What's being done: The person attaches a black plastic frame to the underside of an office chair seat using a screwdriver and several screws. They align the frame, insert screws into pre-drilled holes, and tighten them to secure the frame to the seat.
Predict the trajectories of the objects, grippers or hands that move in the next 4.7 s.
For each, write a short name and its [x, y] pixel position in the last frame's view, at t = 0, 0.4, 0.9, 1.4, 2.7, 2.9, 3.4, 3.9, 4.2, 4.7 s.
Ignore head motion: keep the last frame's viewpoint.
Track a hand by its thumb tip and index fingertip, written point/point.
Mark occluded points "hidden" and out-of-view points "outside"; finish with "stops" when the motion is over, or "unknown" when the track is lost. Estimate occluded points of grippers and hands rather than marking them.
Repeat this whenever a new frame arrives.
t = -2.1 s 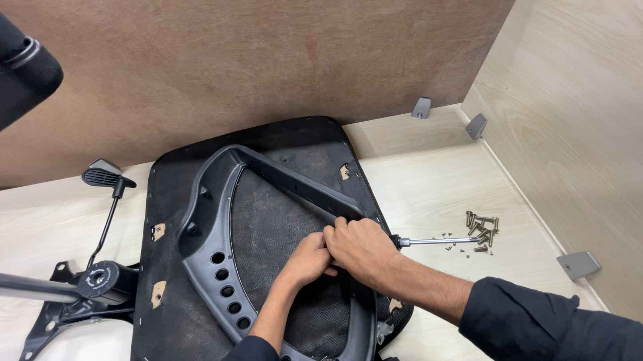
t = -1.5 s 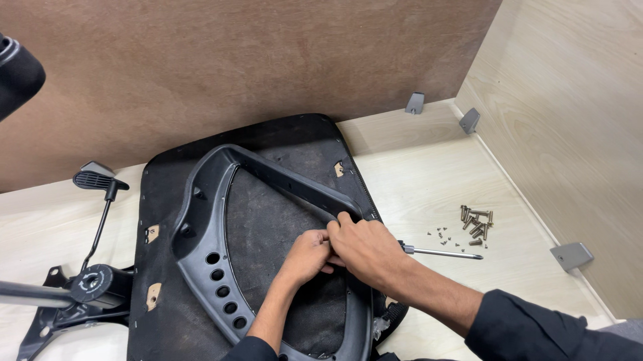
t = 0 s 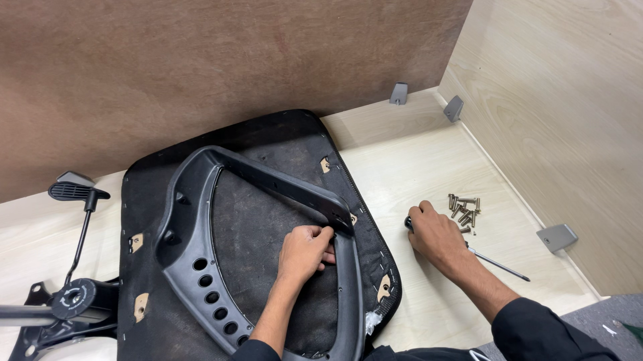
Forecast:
black plastic armrest frame: [199, 255] [200, 253] [200, 261] [193, 254] [235, 302] [253, 293] [305, 277] [354, 256] [353, 254] [350, 233]
black-handled screwdriver: [464, 248] [458, 245] [359, 212] [385, 228] [346, 257] [369, 224] [411, 183] [437, 189] [418, 196] [353, 170]
left hand: [329, 230]/[334, 243] [330, 230]/[334, 242] [329, 231]/[333, 247] [330, 236]/[332, 229] [251, 266]/[244, 270] [261, 267]/[249, 263] [291, 270]/[293, 257] [332, 259]/[330, 254] [324, 266]/[324, 252] [336, 236]/[334, 230]
right hand: [415, 228]/[420, 223] [410, 220]/[412, 217] [336, 218]/[347, 208] [336, 215]/[337, 186] [315, 328]/[292, 294] [355, 285]/[310, 266] [368, 216]/[347, 212] [390, 198]/[373, 178] [391, 201]/[398, 162] [340, 180]/[337, 164]

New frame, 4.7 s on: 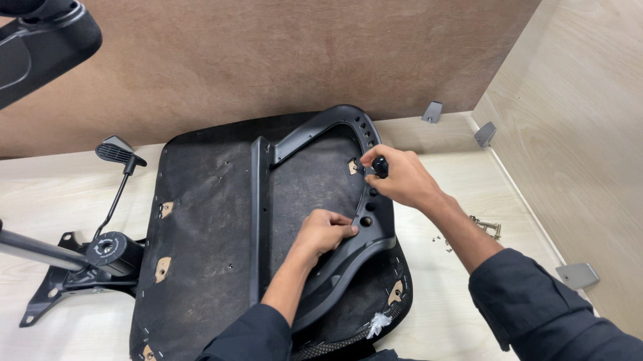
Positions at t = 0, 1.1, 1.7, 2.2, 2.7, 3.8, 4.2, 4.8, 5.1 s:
black plastic armrest frame: [368, 231] [362, 230] [347, 244] [384, 202] [383, 199] [378, 220] [375, 217] [374, 217] [370, 215]
black-handled screwdriver: [381, 168] [378, 181] [338, 212] [330, 218] [333, 237] [319, 239] [311, 231] [308, 230] [303, 234]
left hand: [354, 231]/[352, 226] [340, 248]/[344, 231] [326, 274]/[336, 256] [323, 275]/[330, 265] [317, 278]/[332, 258] [329, 277]/[331, 265] [322, 272]/[313, 264] [309, 270]/[314, 256] [312, 267]/[319, 248]
right hand: [368, 177]/[366, 161] [356, 128]/[359, 131] [319, 170]/[323, 170] [308, 190]/[312, 193] [335, 214]/[333, 228] [307, 238]/[309, 253] [295, 231]/[298, 242] [293, 224]/[296, 223] [290, 232]/[292, 233]

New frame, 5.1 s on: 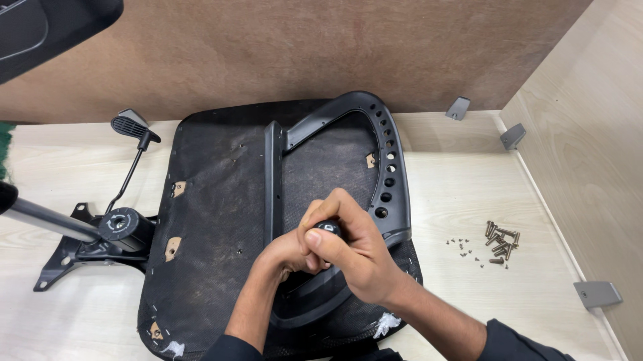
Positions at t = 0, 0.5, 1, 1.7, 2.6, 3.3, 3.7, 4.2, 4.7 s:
black-handled screwdriver: [329, 236] [341, 234] [344, 235] [354, 229] [343, 229] [339, 223] [337, 233] [336, 231] [340, 228]
left hand: [328, 263]/[336, 245] [343, 262]/[339, 261] [337, 268]/[341, 255] [332, 270]/[338, 257] [333, 270]/[339, 252] [335, 271]/[339, 253] [335, 272]/[331, 258] [334, 270]/[342, 241] [334, 270]/[337, 255]
right hand: [316, 233]/[316, 233] [336, 219]/[330, 227] [335, 210]/[342, 217] [343, 215]/[341, 225] [326, 221]/[335, 218] [326, 212]/[332, 211] [337, 205]/[325, 224] [333, 209]/[334, 217] [338, 206]/[331, 216]

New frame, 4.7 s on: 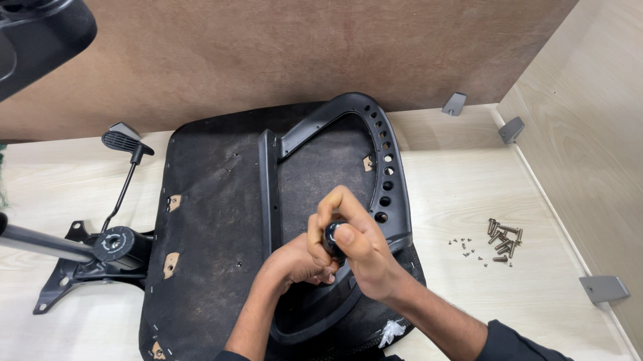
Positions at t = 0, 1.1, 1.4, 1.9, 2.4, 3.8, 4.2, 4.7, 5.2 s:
left hand: [333, 280]/[336, 264] [327, 285]/[327, 272] [328, 284]/[332, 266] [328, 289]/[328, 273] [327, 288]/[333, 266] [328, 284]/[335, 261] [327, 287]/[329, 267] [329, 287]/[332, 268] [326, 287]/[326, 276]
right hand: [331, 221]/[325, 230] [326, 217]/[314, 235] [326, 215]/[318, 226] [327, 210]/[309, 236] [326, 216]/[322, 232] [331, 212]/[329, 226] [339, 217]/[316, 228] [326, 211]/[317, 229] [319, 220]/[321, 227]

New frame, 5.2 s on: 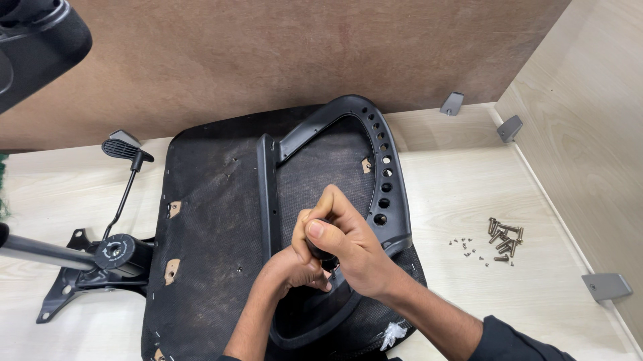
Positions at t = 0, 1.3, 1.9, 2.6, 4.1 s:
right hand: [315, 221]/[318, 228] [310, 234]/[315, 235] [317, 228]/[310, 233] [318, 223]/[312, 227] [321, 218]/[316, 227]

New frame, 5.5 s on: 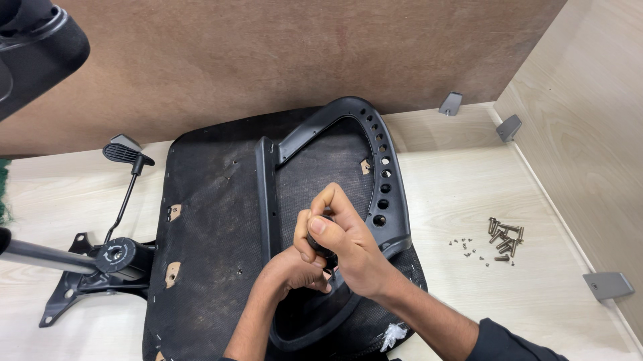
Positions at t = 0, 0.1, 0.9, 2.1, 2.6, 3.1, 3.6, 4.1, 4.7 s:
right hand: [315, 218]/[317, 223] [316, 218]/[316, 229] [324, 210]/[307, 235] [318, 214]/[313, 221] [327, 215]/[308, 222] [320, 212]/[308, 226] [315, 221]/[315, 226] [321, 216]/[307, 225] [321, 213]/[308, 227]

